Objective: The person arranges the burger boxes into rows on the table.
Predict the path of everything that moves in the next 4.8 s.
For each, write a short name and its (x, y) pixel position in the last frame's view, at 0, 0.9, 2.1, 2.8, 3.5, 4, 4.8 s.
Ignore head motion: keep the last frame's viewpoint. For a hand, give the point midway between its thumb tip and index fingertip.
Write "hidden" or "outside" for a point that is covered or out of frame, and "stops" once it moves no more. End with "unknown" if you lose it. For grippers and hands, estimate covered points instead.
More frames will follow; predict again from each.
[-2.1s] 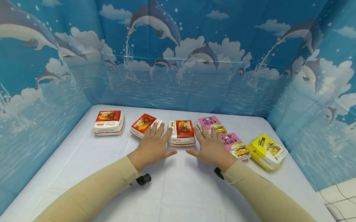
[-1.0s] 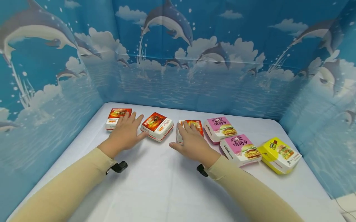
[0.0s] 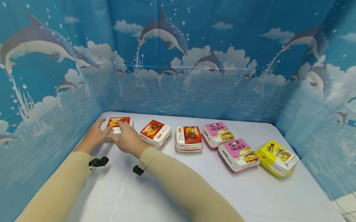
red and white burger box: (119, 128) (119, 128) (117, 127) (122, 129) (130, 138) (134, 146) (143, 158)
left hand: (113, 122) (114, 124) (113, 122) (119, 123) (128, 130) (133, 139) (141, 150)
right hand: (119, 129) (126, 131) (129, 126) (135, 128) (144, 136) (149, 144) (157, 155)

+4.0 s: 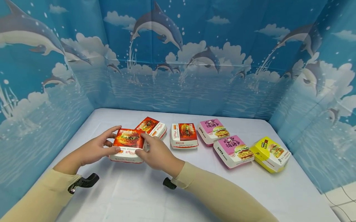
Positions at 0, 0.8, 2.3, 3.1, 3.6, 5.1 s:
red and white burger box: (128, 145) (137, 156) (143, 161) stops
left hand: (127, 137) (136, 149) (144, 153) stops
right hand: (143, 142) (152, 154) (157, 158) stops

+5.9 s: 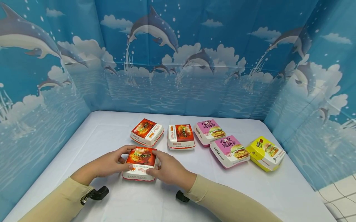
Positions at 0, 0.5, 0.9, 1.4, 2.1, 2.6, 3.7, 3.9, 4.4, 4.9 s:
left hand: (141, 157) (141, 156) (141, 156) (140, 156) (138, 151) (137, 143) (142, 130) stops
right hand: (155, 161) (155, 161) (155, 161) (155, 161) (159, 153) (162, 141) (159, 126) (159, 127) (158, 129) (158, 130)

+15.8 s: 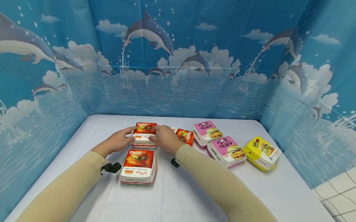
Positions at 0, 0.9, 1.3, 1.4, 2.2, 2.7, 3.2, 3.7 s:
left hand: (142, 132) (147, 126) (154, 124) (156, 125) (173, 129) (178, 132) (179, 137) (179, 138)
right hand: (156, 134) (170, 130) (179, 132) (180, 133) (186, 137) (188, 140) stops

